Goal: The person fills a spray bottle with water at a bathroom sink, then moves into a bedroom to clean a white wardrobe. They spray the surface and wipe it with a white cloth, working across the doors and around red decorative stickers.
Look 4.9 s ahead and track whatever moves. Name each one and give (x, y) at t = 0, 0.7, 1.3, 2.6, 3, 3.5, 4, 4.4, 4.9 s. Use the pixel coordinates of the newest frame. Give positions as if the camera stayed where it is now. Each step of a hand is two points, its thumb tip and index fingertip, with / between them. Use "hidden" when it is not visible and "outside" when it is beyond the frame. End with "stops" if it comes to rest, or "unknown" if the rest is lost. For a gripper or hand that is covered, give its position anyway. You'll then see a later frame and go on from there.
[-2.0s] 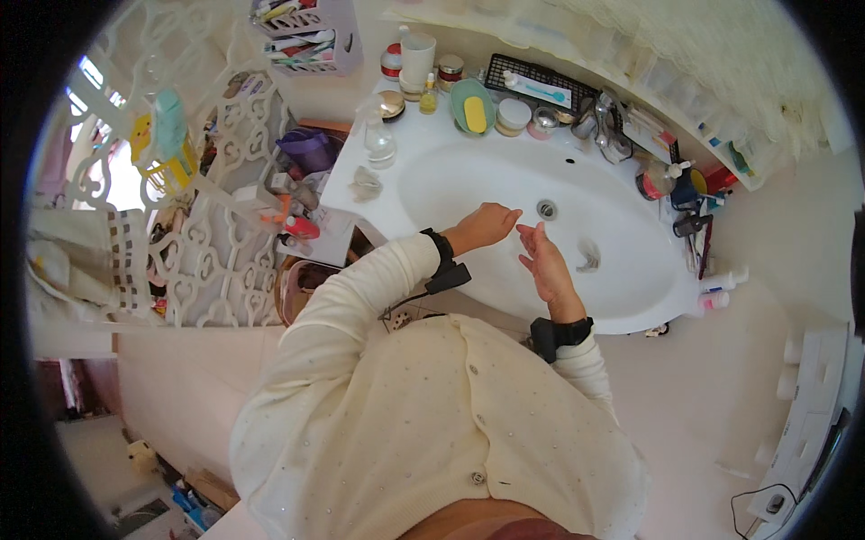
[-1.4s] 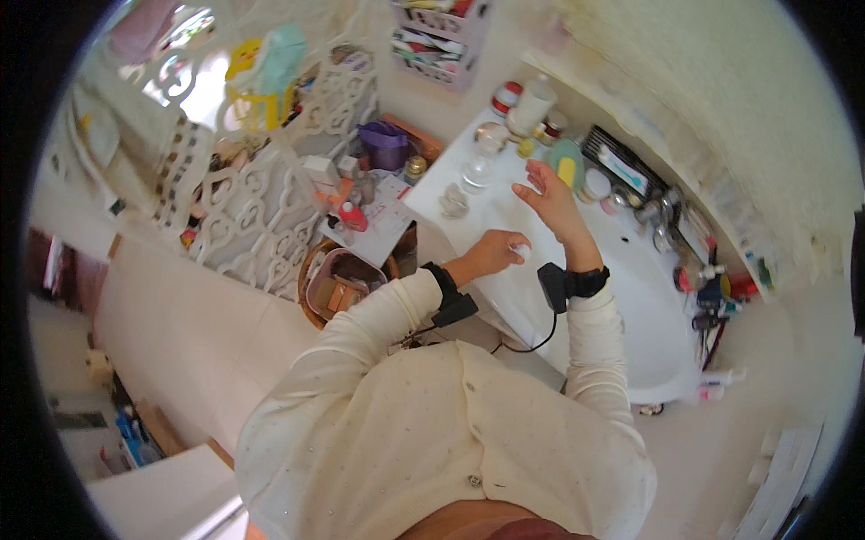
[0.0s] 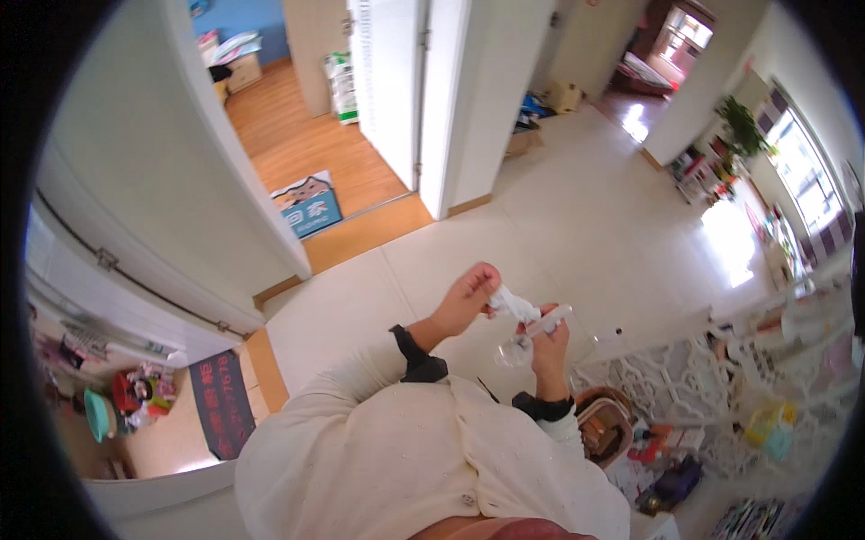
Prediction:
white cloth: (512, 304) (369, 168) (344, 109) (258, 67) (249, 44) (288, 3) outside outside outside
clear spray bottle: (527, 342) (390, 177) (368, 119) (282, 64) (277, 45) (285, 29) (278, 20) (273, 21) (269, 27)
left hand: (498, 284)/(497, 284) (365, 164)/(369, 166) (341, 109)/(343, 107) (250, 68)/(255, 63) (243, 44)/(248, 41) (289, 7)/outside outside outside outside
right hand: (527, 320)/(534, 313) (374, 162)/(371, 157) (355, 106)/(352, 104) (272, 59)/(268, 60) (272, 35)/(274, 36) (283, 21)/(284, 21) (276, 10)/(278, 13) (272, 11)/(274, 14) (269, 18)/(270, 20)

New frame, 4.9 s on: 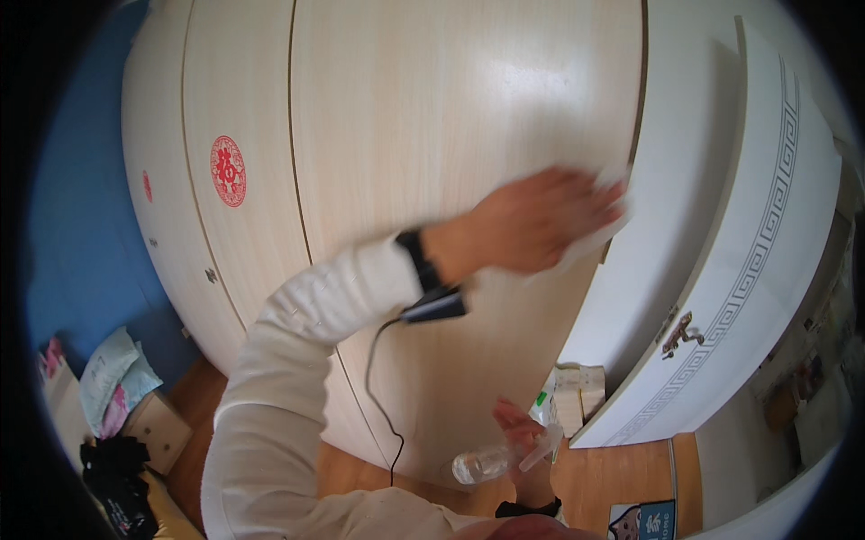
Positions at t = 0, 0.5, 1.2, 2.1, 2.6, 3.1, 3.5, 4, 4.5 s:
white cloth: (595, 223) (615, 114) (568, 72) (350, 198) (560, 117) (419, 285) (477, 90) (425, 332) (385, 348)
clear spray bottle: (496, 460) (513, 480) (489, 463) (484, 464) (485, 470) (482, 477) (464, 466) (478, 479) (484, 482)
left hand: (562, 234)/(616, 208) (582, 156)/(622, 105) (600, 109)/(617, 51) (355, 213)/(326, 174) (573, 151)/(600, 98) (438, 291)/(415, 255) (463, 54)/(438, 6) (445, 357)/(421, 323) (403, 358)/(374, 340)
right hand: (522, 437)/(509, 438) (548, 456)/(529, 448) (523, 439)/(502, 430) (521, 437)/(500, 428) (524, 446)/(503, 438) (523, 454)/(501, 445) (507, 443)/(482, 433) (521, 450)/(497, 444) (527, 454)/(503, 450)

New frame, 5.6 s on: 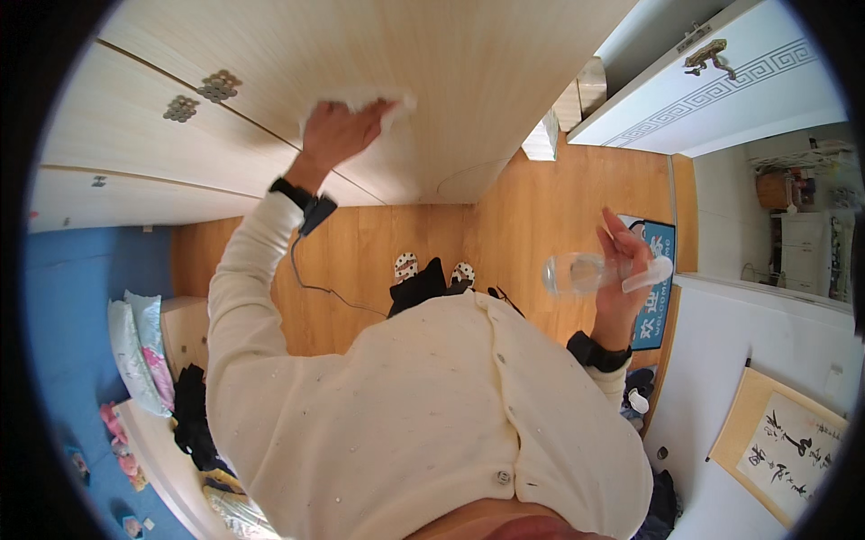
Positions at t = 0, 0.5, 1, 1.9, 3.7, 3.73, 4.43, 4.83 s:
white cloth: (365, 108) (485, 170) (363, 150) (118, 105) hidden hidden hidden hidden
clear spray bottle: (591, 274) (587, 287) (582, 290) (362, 220) (347, 235) (352, 236) (475, 182) (395, 165)
left hand: (370, 121)/(387, 99) (498, 180)/(503, 164) (359, 164)/(377, 155) (138, 99)/(98, 108) unknown
right hand: (645, 250)/(618, 235) (635, 280)/(612, 263) (631, 276)/(610, 259) (403, 176)/(382, 170) (389, 186)/(372, 170) (396, 187)/(376, 171) (456, 160)/(422, 149) (438, 131)/(405, 125)

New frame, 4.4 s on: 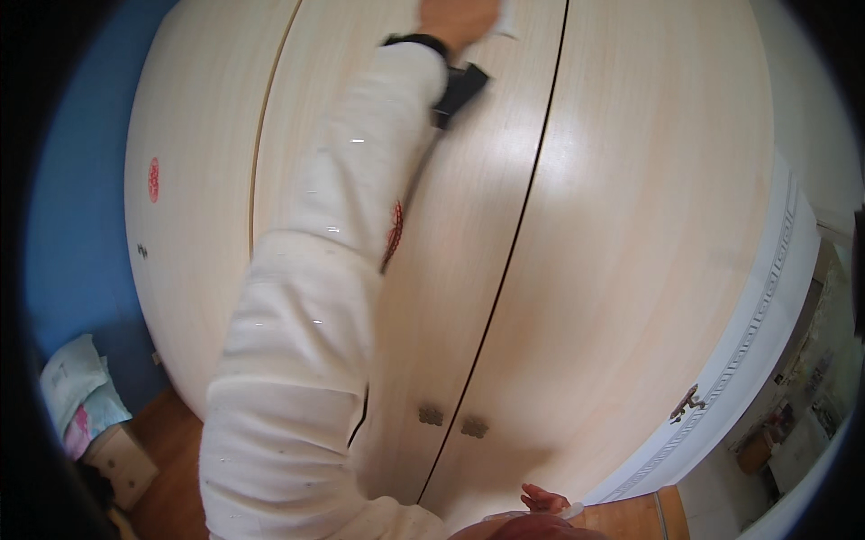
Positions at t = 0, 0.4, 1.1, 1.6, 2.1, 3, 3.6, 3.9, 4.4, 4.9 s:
white cloth: (503, 22) (327, 20) (399, 9) (297, 284) (300, 321) (308, 375) (235, 314) (235, 203) (265, 294) (227, 282)
clear spray bottle: (569, 513) (512, 505) (536, 505) (443, 537) outside outside (300, 493) (307, 497) (318, 518) (261, 470)
left hand: outside (323, 18)/(313, 5) outside (300, 299)/(284, 260) (294, 173)/(277, 141) (316, 387)/(303, 365) (240, 324)/(229, 298) (243, 204)/(234, 169) (267, 304)/(280, 275) (258, 92)/(260, 61)
right hand: (560, 503)/(538, 497) (548, 488)/(524, 483) (526, 496)/(503, 486) (494, 516)/(474, 507) outside/(485, 533) (429, 525)/(413, 521) (332, 476)/(322, 471) (341, 482)/(332, 477) (353, 501)/(342, 495) (285, 457)/(285, 455)

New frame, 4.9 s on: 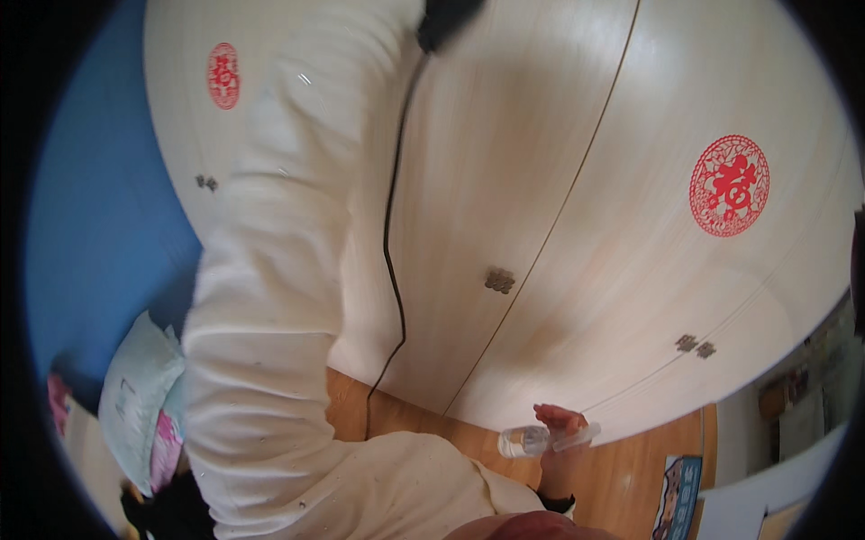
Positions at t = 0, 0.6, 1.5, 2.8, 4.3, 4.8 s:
white cloth: (429, 203) (336, 189) hidden hidden (321, 284) (281, 219)
clear spray bottle: (537, 441) (431, 421) (469, 437) (425, 415) (392, 382) (373, 365)
left hand: outside (347, 196)/(330, 161) unknown
right hand: (580, 420)/(556, 413) (470, 400)/(450, 393) (516, 422)/(498, 412) (468, 391)/(449, 387) (422, 344)/(409, 348) (393, 328)/(383, 334)

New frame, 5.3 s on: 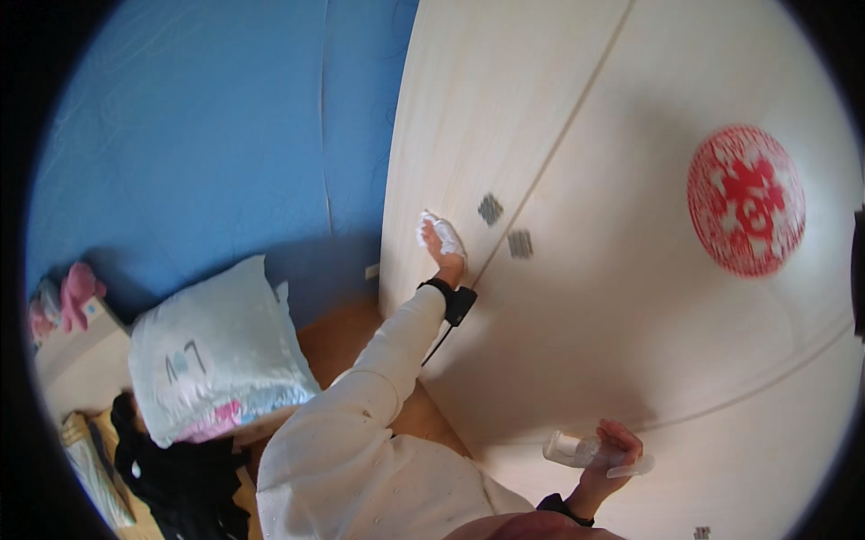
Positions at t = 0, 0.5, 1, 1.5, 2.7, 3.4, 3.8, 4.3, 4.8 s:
white cloth: (443, 234) (482, 61) (498, 38) (464, 117) outside hidden outside (415, 24) (438, 72)
clear spray bottle: (584, 452) (586, 428) (590, 422) (590, 412) hidden hidden hidden (587, 406) (582, 414)
left hand: (432, 229)/(421, 220) (492, 67)/(477, 39) (501, 46)/(503, 5) (464, 113)/(458, 84) outside unknown
right hand: (638, 454)/(619, 437) (640, 429)/(624, 414) (643, 429)/(634, 411) (638, 422)/(630, 405) (637, 413)/(623, 403) (634, 427)/(624, 417) (641, 418)/(629, 408) (642, 413)/(626, 402) (639, 415)/(623, 403)

